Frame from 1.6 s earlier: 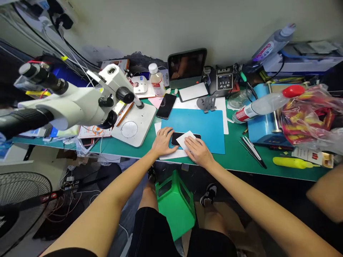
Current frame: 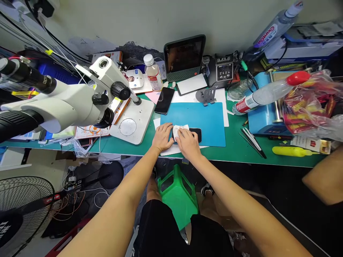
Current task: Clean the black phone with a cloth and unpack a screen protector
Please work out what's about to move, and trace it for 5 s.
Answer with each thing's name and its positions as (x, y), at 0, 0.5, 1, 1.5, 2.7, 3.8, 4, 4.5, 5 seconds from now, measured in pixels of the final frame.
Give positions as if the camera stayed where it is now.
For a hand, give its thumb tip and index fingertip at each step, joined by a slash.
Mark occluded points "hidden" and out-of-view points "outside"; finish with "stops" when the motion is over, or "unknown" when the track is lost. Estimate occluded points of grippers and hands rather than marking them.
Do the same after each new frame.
white cleaning cloth: (180, 131) (176, 133) (184, 133) (194, 129) (195, 137) (181, 134) (176, 133) (179, 137) (181, 133)
left hand: (172, 137)/(174, 126) (169, 134)/(173, 127) (169, 134)/(174, 126) (177, 138)/(174, 127) (181, 140)/(175, 127) (172, 136)/(174, 127) stops
right hand: (178, 137)/(176, 131) (175, 138)/(172, 132) (182, 139)/(178, 131) (195, 140)/(192, 131) (186, 145)/(193, 133) (171, 149)/(178, 134) (164, 156)/(173, 134) (168, 156)/(177, 133) (168, 154)/(178, 133)

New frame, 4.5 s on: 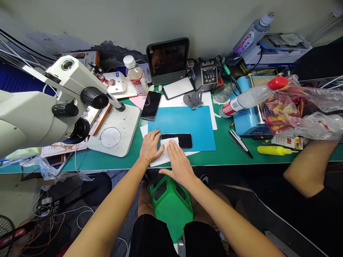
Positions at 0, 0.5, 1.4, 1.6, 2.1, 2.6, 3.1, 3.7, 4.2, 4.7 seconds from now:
white cleaning cloth: (168, 145) (170, 140) (185, 136) (185, 141) (188, 142) (178, 134) (163, 139) (164, 143) (180, 142) (184, 132)
left hand: (162, 143)/(162, 134) (160, 143)/(162, 132) (162, 142)/(162, 135) (161, 141)/(162, 136) (161, 142)/(162, 136) (157, 139)/(160, 134) stops
right hand: (158, 167)/(166, 141) (158, 164)/(167, 140) (172, 154)/(184, 135) (173, 158)/(184, 138) (175, 157)/(183, 139) (166, 151)/(174, 134) (154, 159)/(160, 139) (153, 160)/(161, 141) (171, 158)/(180, 138) (173, 152)/(184, 135)

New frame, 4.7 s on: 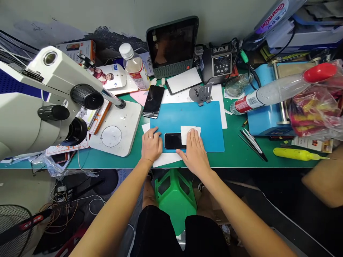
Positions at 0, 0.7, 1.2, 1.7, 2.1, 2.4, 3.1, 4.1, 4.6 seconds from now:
white cleaning cloth: (189, 133) (184, 134) (168, 133) (170, 142) (169, 141) (182, 138) (171, 137) (179, 140) (189, 140)
right hand: (177, 155)/(189, 135) (169, 154)/(182, 134) (157, 158)/(167, 137) (156, 163)/(166, 140) (158, 161)/(167, 139) (171, 155)/(180, 135) (163, 157)/(173, 134) (171, 160)/(180, 139) (178, 155)/(190, 135)

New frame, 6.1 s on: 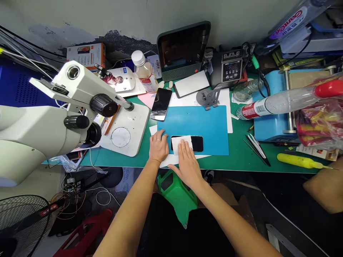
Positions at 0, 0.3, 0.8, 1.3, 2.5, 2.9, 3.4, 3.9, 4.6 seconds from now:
white cleaning cloth: (181, 143) (176, 144) (183, 142) (190, 143) (186, 134) (186, 144) (185, 145) (178, 145) (195, 137)
left hand: (165, 140)/(168, 136) (166, 140)/(168, 136) (170, 141)/(167, 136) (171, 142)/(168, 137) (168, 140)/(167, 137) (167, 140)/(167, 137) (168, 140)/(167, 137) (168, 140)/(168, 136) (172, 143)/(169, 137)
right hand: (167, 160)/(177, 140) (162, 163)/(171, 141) (171, 162)/(181, 139) (177, 163)/(188, 140) (170, 157)/(184, 134) (175, 167)/(185, 143) (173, 170)/(183, 144) (170, 169)/(178, 143) (187, 155)/(194, 136)

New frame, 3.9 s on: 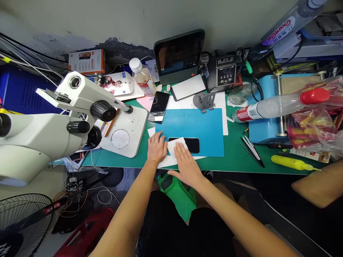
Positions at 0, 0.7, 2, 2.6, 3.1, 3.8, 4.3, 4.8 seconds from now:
white cleaning cloth: (175, 146) (191, 138) (187, 151) (190, 141) (186, 147) (188, 146) (184, 145) (179, 141)
left hand: (165, 141)/(165, 138) (169, 145)/(166, 139) (175, 156)/(173, 143) (178, 154)/(179, 140) (179, 154)/(178, 140) (179, 154)/(178, 141) (180, 155)/(177, 142) (181, 155)/(179, 140)
right hand: (167, 169)/(175, 145) (184, 156)/(191, 138) (192, 156)/(188, 148) (187, 142)/(188, 142) (184, 142)/(187, 144) (183, 142)/(187, 144) (182, 146)/(183, 145) (182, 151)/(180, 147)

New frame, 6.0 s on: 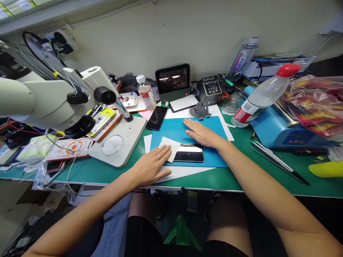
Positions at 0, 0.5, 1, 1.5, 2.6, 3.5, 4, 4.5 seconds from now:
white cleaning cloth: (169, 148) (173, 150) (172, 147) (171, 150) (173, 149) (195, 148) (163, 149) hidden
left hand: (173, 170)/(175, 151) (192, 172)/(182, 151) (186, 169)/(179, 152) (189, 169)/(182, 152) (190, 169)/(181, 150) (211, 180)/(204, 152) (169, 171)/(168, 152) (169, 146)/(165, 148)
right hand: (185, 132)/(181, 122) (188, 136)/(183, 136) (198, 161)/(191, 146) (198, 160)/(195, 148) (197, 166)/(184, 137) (199, 163)/(192, 144) (198, 163)/(191, 144) (190, 154)/(187, 142)

